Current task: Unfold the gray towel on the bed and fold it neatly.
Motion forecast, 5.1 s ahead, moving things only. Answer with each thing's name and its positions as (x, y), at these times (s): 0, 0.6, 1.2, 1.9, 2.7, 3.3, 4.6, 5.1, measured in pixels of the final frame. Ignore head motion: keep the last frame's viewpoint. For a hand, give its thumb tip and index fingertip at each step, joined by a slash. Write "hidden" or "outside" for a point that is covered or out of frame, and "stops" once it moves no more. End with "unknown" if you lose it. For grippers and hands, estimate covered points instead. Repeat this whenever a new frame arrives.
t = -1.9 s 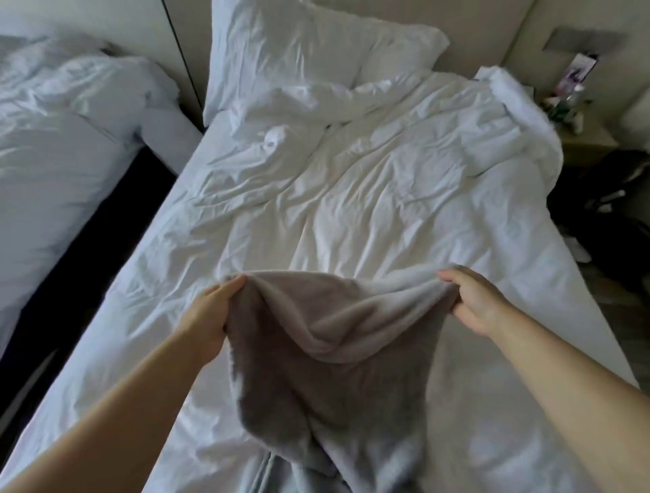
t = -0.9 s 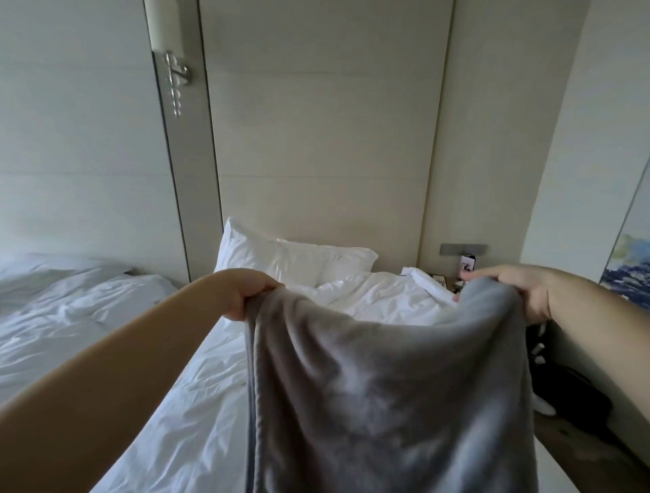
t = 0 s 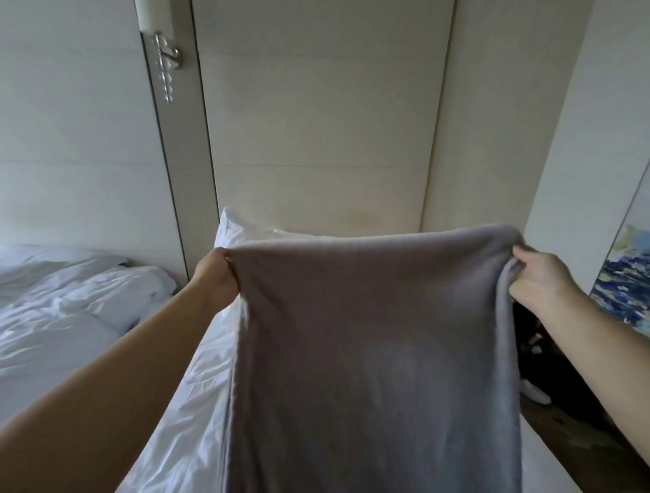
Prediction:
gray towel: (376, 361) outside (358, 408) (342, 397) outside outside outside outside
left hand: (235, 262)/(233, 256) outside (281, 325)/(286, 323) (279, 372)/(262, 379) outside outside outside outside
right hand: (518, 245)/(520, 243) outside (443, 330)/(441, 329) (419, 373)/(417, 376) outside outside outside outside

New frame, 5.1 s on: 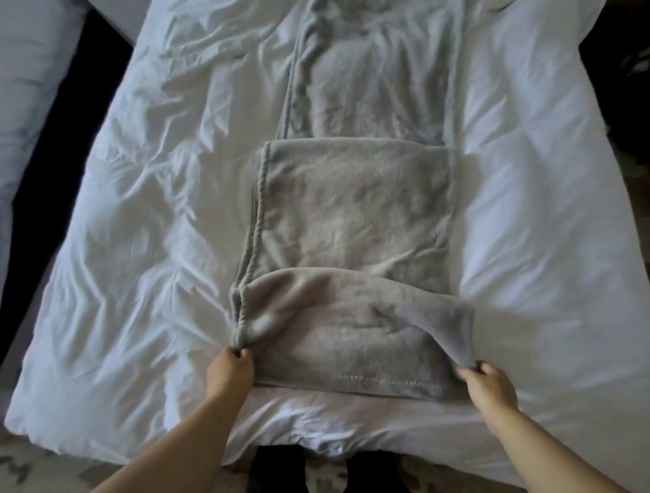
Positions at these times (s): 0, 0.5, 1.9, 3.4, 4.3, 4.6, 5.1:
gray towel: (357, 208) (446, 11) outside outside (347, 338) (350, 346) (347, 380)
left hand: (242, 351)/(240, 363) outside outside outside (232, 381)/(221, 395) (234, 446)/(222, 441) outside
right hand: (459, 370)/(464, 377) outside outside outside (454, 397)/(453, 396) (429, 482)/(429, 458) outside

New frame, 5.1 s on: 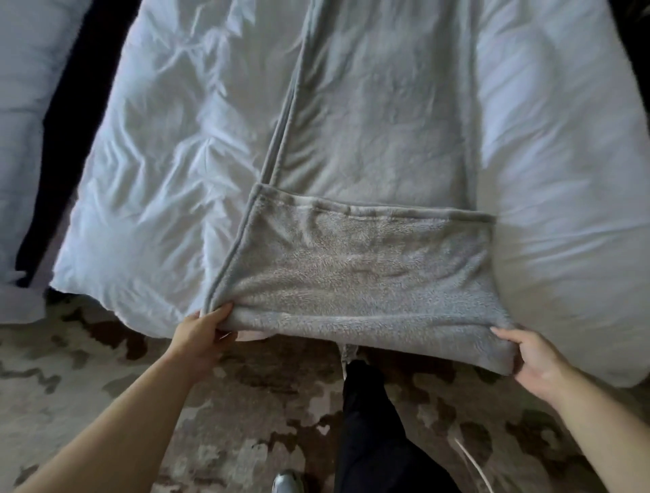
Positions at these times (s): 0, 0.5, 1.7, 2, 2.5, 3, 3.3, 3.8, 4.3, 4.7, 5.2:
gray towel: (374, 203) (384, 247) (388, 168) (378, 138) (372, 155) (373, 145) (373, 145) (385, 102) (379, 210) (376, 188) (376, 136)
left hand: (231, 305)/(229, 307) (124, 325)/(137, 319) (168, 179)/(166, 184) (274, 146)/(273, 143) (318, 186)/(303, 166) (252, 229)/(219, 230) (263, 248)/(267, 268) (239, 133)/(250, 130) (186, 203)/(205, 200) (190, 183)/(200, 182) (277, 151)/(269, 150)
right hand: (487, 332)/(479, 321) (634, 400)/(632, 397) (637, 244)/(622, 232) (497, 168)/(488, 176) (417, 190)/(430, 170) (490, 254)/(489, 264) (458, 297)/(451, 291) (579, 164)/(577, 143) (604, 261)/(616, 242) (620, 236)/(619, 207) (463, 168)/(472, 169)

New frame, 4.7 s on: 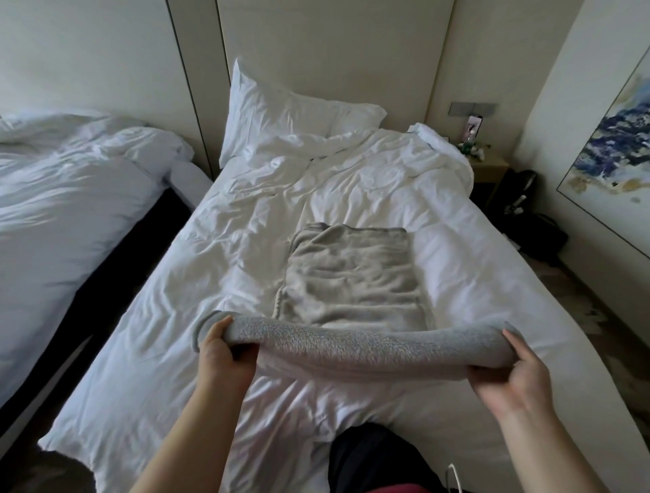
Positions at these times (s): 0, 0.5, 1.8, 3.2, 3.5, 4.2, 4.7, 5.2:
gray towel: (353, 310) (351, 288) (374, 41) (355, 384) (356, 401) (356, 323) (349, 323) (351, 323)
left hand: (240, 313)/(245, 314) (284, 300)/(278, 300) outside/(276, 22) (239, 380)/(233, 395) (231, 388)/(232, 405) (251, 270)/(246, 277) (298, 316)/(288, 310) (290, 283)/(278, 286)
right hand: (492, 327)/(489, 313) (414, 306)/(421, 307) (467, 2)/(460, 4) (486, 406)/(480, 393) (498, 426)/(492, 411) (474, 283)/(469, 283) (400, 321)/(415, 317) (399, 288)/(407, 290)

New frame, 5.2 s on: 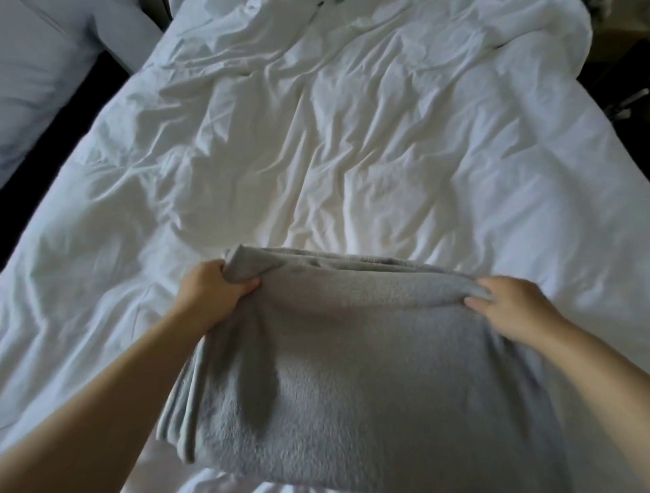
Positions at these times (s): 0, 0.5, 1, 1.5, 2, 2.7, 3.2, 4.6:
gray towel: (366, 371) (368, 359) (370, 352) (373, 360) (364, 360) stops
left hand: (257, 277)/(236, 281) (326, 284)/(316, 254) (304, 286)/(285, 252) (226, 314)/(211, 293) (217, 425)/(214, 439) (249, 347)/(251, 320) (277, 352)/(270, 318) (331, 372)/(316, 327)
right hand: (463, 298)/(481, 308) (375, 291)/(386, 261) (444, 297)/(466, 273) (311, 335)/(322, 298) (305, 330)/(322, 301) (288, 346)/(300, 314) (452, 391)/(479, 370) (373, 384)/(384, 347)

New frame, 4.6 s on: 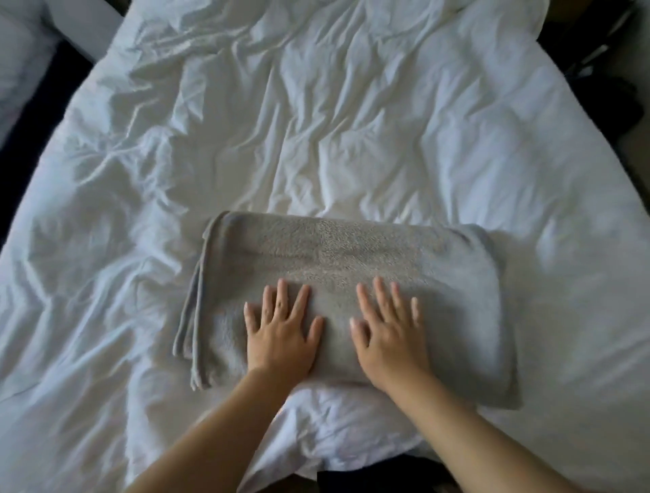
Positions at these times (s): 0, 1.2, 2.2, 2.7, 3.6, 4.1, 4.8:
gray towel: (350, 305) (356, 306) (355, 305) (336, 275) (258, 283) (268, 283) (275, 299)
left hand: (319, 314)/(303, 280) (250, 263)/(215, 238) (249, 286)/(232, 271) (265, 254)/(266, 250) (215, 325)/(217, 314) (190, 319)/(187, 312) (263, 286)/(251, 252)
right hand: (357, 321)/(366, 292) (441, 268)/(460, 246) (456, 294)/(451, 304) (385, 229)/(398, 230) (266, 216)/(276, 182) (268, 228)/(288, 243) (249, 290)/(240, 267)

